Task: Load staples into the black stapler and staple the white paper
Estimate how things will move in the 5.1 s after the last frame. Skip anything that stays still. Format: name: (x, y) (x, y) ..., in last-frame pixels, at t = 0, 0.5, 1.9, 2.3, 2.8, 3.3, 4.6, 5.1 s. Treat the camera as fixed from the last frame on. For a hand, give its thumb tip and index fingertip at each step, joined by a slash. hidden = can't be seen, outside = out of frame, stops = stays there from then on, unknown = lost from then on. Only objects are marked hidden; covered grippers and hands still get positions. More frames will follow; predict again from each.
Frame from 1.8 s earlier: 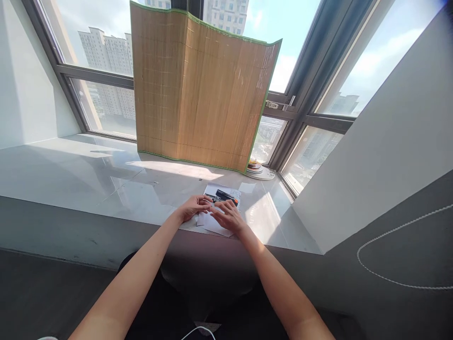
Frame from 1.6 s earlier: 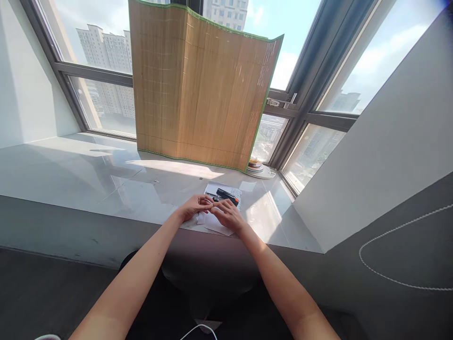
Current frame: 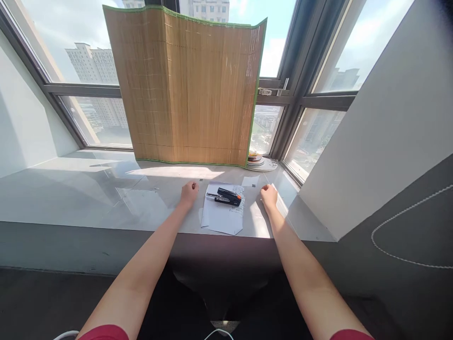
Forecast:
small strip of staples: (201, 180) hidden hidden hidden hidden hidden (203, 198) (202, 197)
left hand: (199, 186)/(200, 186) (198, 190)/(203, 188) (205, 194)/(212, 193) (205, 193)/(210, 193) (206, 192)/(210, 191) (206, 192)/(209, 193) (210, 198)/(212, 197) (210, 198)/(210, 196)
right hand: (264, 192)/(261, 190) (262, 192)/(260, 191) (225, 198)/(228, 196) stops

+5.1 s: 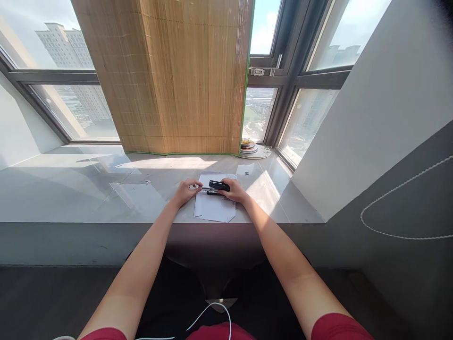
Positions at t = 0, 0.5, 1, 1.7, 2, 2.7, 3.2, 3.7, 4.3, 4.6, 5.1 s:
black stapler: (219, 188) (218, 188) (219, 187) (213, 193) (213, 195) (192, 198) (192, 198) (192, 198) (192, 198) (213, 195) (219, 184)
stack of white paper: (215, 201) (215, 201) (215, 201) (215, 201) (215, 201) (243, 201) (194, 203) (205, 203) (217, 202) stops
left hand: (202, 188)/(202, 186) (202, 189)/(203, 187) (202, 189)/(202, 189) (204, 195)/(204, 189) (191, 182)/(195, 181) (188, 188)/(195, 187) (167, 182)/(165, 183) (170, 185)/(173, 185) (204, 190)/(213, 188) stops
right hand: (219, 191)/(220, 188) (219, 191)/(220, 188) (219, 190)/(220, 188) (213, 198)/(214, 193) (215, 199)/(216, 194) (242, 177)/(243, 172) (193, 179)/(195, 174) (205, 181)/(210, 171) (222, 176)/(223, 171) (222, 200)/(223, 195) (225, 188)/(228, 186)

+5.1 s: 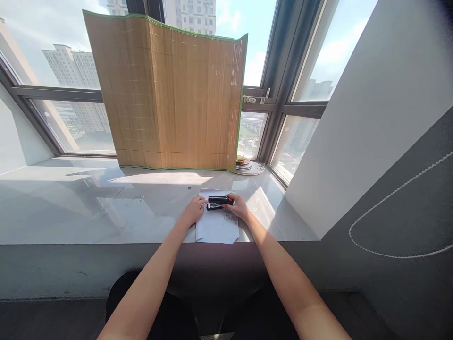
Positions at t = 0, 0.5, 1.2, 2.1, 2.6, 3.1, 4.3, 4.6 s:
left hand: (202, 206)/(210, 204) (203, 206)/(209, 204) (197, 192)/(200, 197) (194, 192)/(202, 198) (194, 192)/(197, 193) (207, 202)/(206, 199) (193, 190)/(196, 200) (185, 190)/(189, 197)
right hand: (222, 205)/(225, 203) (232, 195)/(231, 197) (232, 195)/(229, 195) (223, 204)/(214, 203) (227, 198)/(227, 195) (219, 202)/(221, 198) (250, 195)/(252, 191) (253, 198)/(253, 193)

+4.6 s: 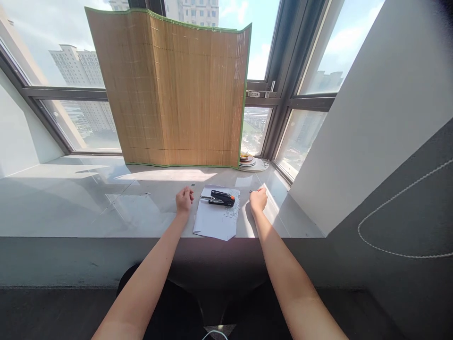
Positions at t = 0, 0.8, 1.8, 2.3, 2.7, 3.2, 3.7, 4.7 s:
black stapler: (222, 198) (222, 198) (221, 198) (220, 198) (221, 198) (225, 196) (219, 203) (242, 208)
stack of white paper: (217, 214) (217, 214) (217, 214) (217, 214) (217, 214) (217, 214) (217, 214) (245, 214)
right hand: (256, 195)/(256, 190) (253, 193)/(250, 192) (225, 198)/(226, 196) (225, 198)/(226, 196) (224, 199)/(224, 195) (231, 196)/(228, 191) (223, 204)/(220, 198) (239, 191)/(238, 185)

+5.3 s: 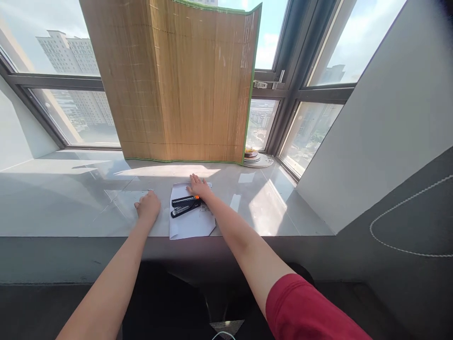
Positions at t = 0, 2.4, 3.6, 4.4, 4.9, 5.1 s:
black stapler: (186, 205) (186, 205) (222, 199) stops
stack of white paper: (192, 212) (227, 209) stops
left hand: (155, 197)/(155, 198) (195, 193)/(195, 193) (215, 209)/(215, 205) (215, 210)/(217, 202) stops
right hand: (188, 187)/(191, 177) (269, 287)/(255, 287) (238, 192)/(237, 196) (236, 201)/(236, 197) (242, 193)/(241, 196) (242, 189)/(241, 199)

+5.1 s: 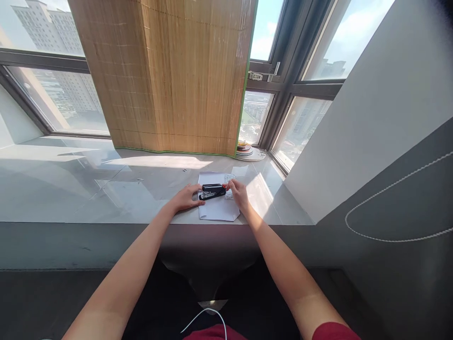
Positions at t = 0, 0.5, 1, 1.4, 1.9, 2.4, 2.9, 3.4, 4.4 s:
left hand: (204, 203)/(206, 190) (203, 200)/(202, 186) (189, 180)/(195, 180) (193, 183)/(193, 180) (196, 186)/(196, 188) (196, 185)/(194, 192) (194, 186)/(193, 190) (196, 187)/(197, 195) (189, 176)/(188, 172)
right hand: (230, 180)/(229, 190) (226, 183)/(224, 189) (211, 192)/(211, 185) (219, 187)/(215, 184) (213, 192)/(206, 194) (220, 185)/(220, 183) (218, 183)/(217, 185) (200, 185)/(194, 190) (245, 184)/(243, 184)

